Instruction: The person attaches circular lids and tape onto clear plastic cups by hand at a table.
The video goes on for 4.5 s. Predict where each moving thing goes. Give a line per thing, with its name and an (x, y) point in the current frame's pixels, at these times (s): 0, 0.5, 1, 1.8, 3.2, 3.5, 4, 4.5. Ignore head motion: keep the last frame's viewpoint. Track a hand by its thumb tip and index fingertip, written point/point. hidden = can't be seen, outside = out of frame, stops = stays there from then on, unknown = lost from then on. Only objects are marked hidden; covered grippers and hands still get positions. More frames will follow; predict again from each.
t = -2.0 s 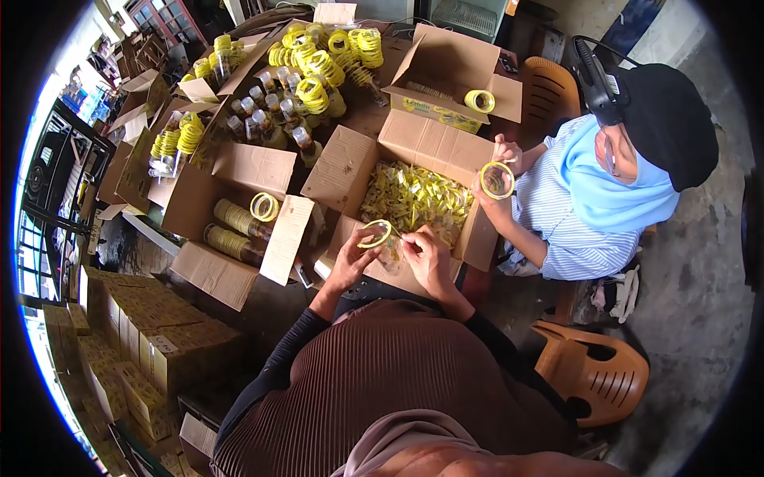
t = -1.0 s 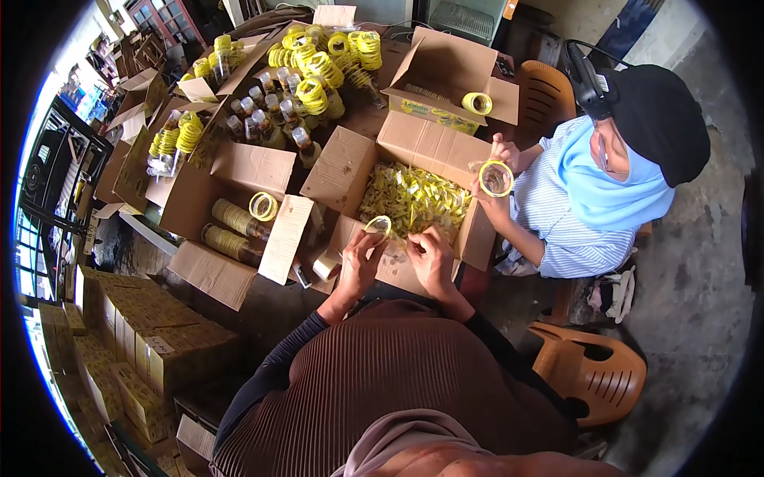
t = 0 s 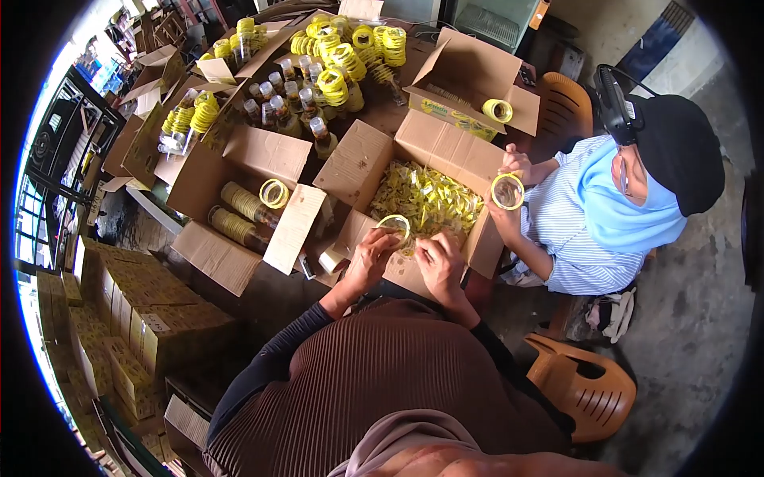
clear plastic cup with yellow rim: (393, 233) (396, 242) (395, 234) (378, 230) (374, 230) (367, 223) (368, 217) (382, 236)
small metal knife: (413, 242) (409, 244) hidden hidden (395, 236) (418, 236) (412, 253) (400, 247)
left hand: (396, 245)/(398, 236) (394, 252)/(396, 247) (390, 247)/(398, 242) (377, 245)/(375, 237) (377, 240)/(370, 204) (374, 237)/(362, 198) (381, 235)/(364, 193) (393, 247)/(383, 212)
right hand: (418, 241)/(422, 241) (413, 244)/(414, 238) (431, 237)/(433, 234) (421, 245)/(422, 241) (406, 246)/(406, 240) (419, 241)/(420, 237) (423, 247)/(424, 237) (392, 247)/(396, 239)

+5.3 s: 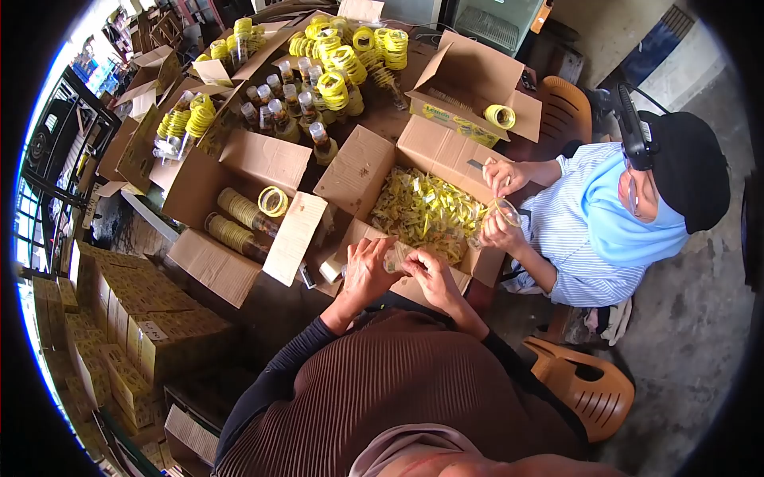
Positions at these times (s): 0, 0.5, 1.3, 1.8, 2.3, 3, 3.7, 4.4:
clear plastic cup with yellow rim: (393, 256) (397, 255) (313, 215) (256, 188) (271, 199) (275, 205) stops
small metal knife: (413, 263) (417, 264) (417, 266) (424, 268) stops
left hand: (402, 270)/(394, 236) (399, 264)/(397, 231) (326, 221)/(308, 202) (270, 186)/(241, 174) (284, 192)/(255, 175) (325, 256)/(321, 238) (319, 270)/(308, 264) (372, 257)/(369, 241)
right hand: (407, 261)/(407, 258) (424, 249)/(426, 253) (426, 256)/(427, 265) (437, 265)/(441, 272) (445, 272)/(450, 278) (445, 271)/(452, 274) (445, 273)/(450, 269) (435, 232)/(438, 212)

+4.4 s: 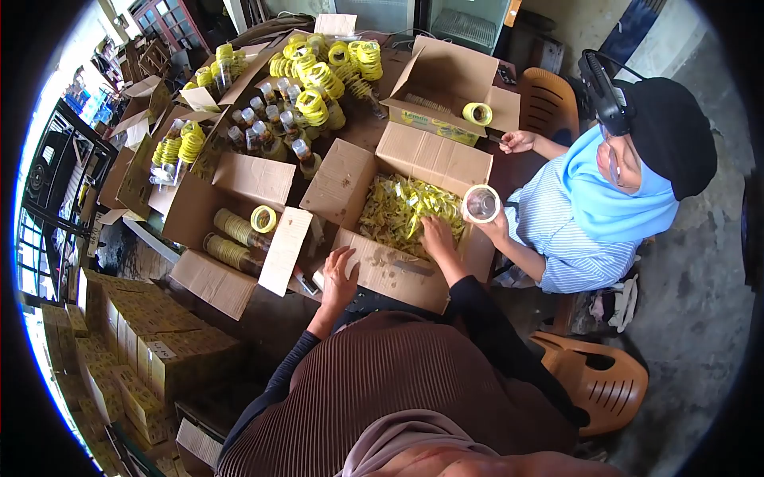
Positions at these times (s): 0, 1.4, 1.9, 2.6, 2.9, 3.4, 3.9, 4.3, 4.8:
small metal knife: (413, 267) (413, 267) (413, 267) (412, 267) (401, 268) (383, 270) (365, 272) (400, 265) (409, 271)
clear plastic cup with yellow rim: hidden (431, 242) (440, 257) (375, 237) (352, 239) (342, 243) (325, 248) (321, 254) (345, 243)
left hand: (357, 263)/(353, 248) (396, 243)/(397, 203) (392, 252)/(395, 225) (389, 254)/(381, 231) (368, 252)/(360, 236) (355, 252)/(349, 239) (341, 255)/(334, 242) (338, 261)/(330, 247) (360, 253)/(354, 240)
right hand: (422, 234)/(423, 214) (434, 232)/(441, 226) (450, 242)/(456, 239) (419, 267)/(424, 252) (429, 256)/(434, 252) (425, 260)/(428, 260) (382, 267)/(383, 266) (410, 265)/(415, 264) (449, 292)/(455, 289)

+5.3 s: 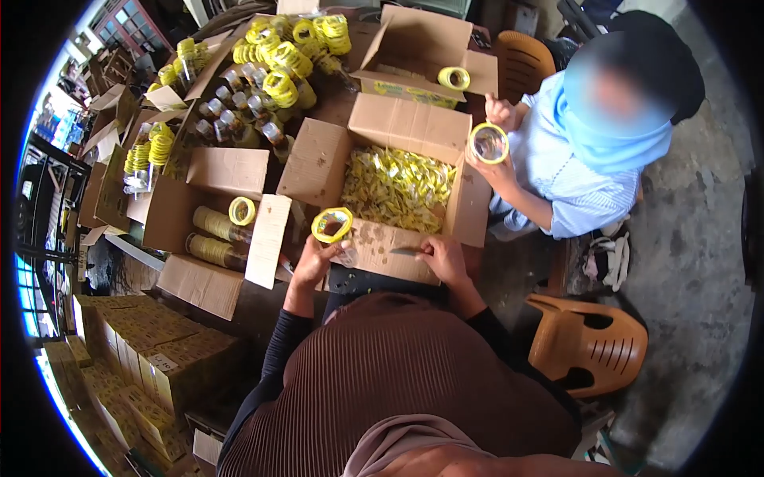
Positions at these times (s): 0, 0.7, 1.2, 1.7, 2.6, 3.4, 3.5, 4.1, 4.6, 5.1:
clear plastic cup with yellow rim: (333, 229) (363, 229) (365, 224) (386, 232) (390, 246) (369, 231) (368, 237) (376, 240) (388, 248) (388, 237)
left hand: (347, 241)/(345, 222) (359, 236)/(380, 222) (370, 245)/(373, 219) (394, 249)/(382, 214) (391, 264)/(388, 234) (374, 248)/(353, 212) (375, 253)/(358, 214) (389, 253)/(370, 225) (391, 262)/(379, 236) (388, 245)/(379, 221)
right hand: (417, 256)/(423, 246) (383, 220)/(384, 204) (409, 208)/(407, 202) (394, 219)/(407, 216) (396, 234)/(400, 228) (419, 205)/(419, 187) (418, 207)/(421, 183) (377, 234)/(391, 224) (393, 235)/(399, 229) (400, 204)/(400, 213)

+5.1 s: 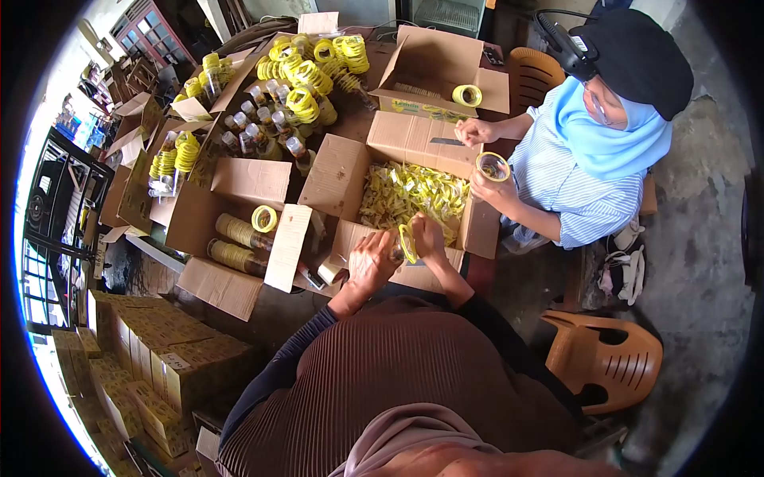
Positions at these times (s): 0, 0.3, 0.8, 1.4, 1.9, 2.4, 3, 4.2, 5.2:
left hand: (402, 252)/(394, 229) (393, 250)/(379, 231) (395, 246)/(382, 219) (407, 279)/(396, 243) (403, 266)/(392, 245) (398, 253)/(381, 225) (405, 266)/(398, 239) (395, 259)/(379, 228) (391, 246)/(382, 225)
right hand: (414, 214)/(414, 223) (442, 203)/(446, 204) (417, 217)/(424, 214) (406, 251)/(412, 243) (405, 237)/(412, 236) (450, 211)/(457, 214) (403, 243)/(412, 236) (445, 208)/(449, 209) (400, 239)/(411, 233)

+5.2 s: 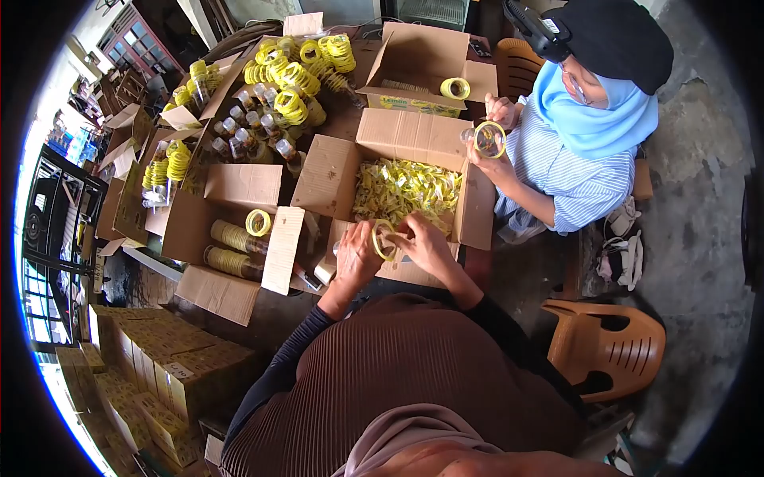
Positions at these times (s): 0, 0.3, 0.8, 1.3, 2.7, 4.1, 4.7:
small metal knife: (417, 257) (417, 257) (412, 254) (415, 232) (425, 223) (426, 218) (413, 212)
clear plastic cup with yellow rim: (382, 241) (385, 243) (367, 228) (353, 224) (384, 229) stops
left hand: (384, 241)/(374, 221) (389, 246)/(379, 223) (380, 240)/(365, 211) (378, 235)/(350, 203) (388, 243)/(393, 236) (384, 233)/(383, 227) (385, 235)/(384, 227)
right hand: (392, 233)/(403, 227) (396, 228)/(399, 230) (425, 253)/(430, 234) (427, 237)/(432, 232) (412, 228)/(414, 222) (416, 230)/(419, 225) (408, 225)/(411, 222)

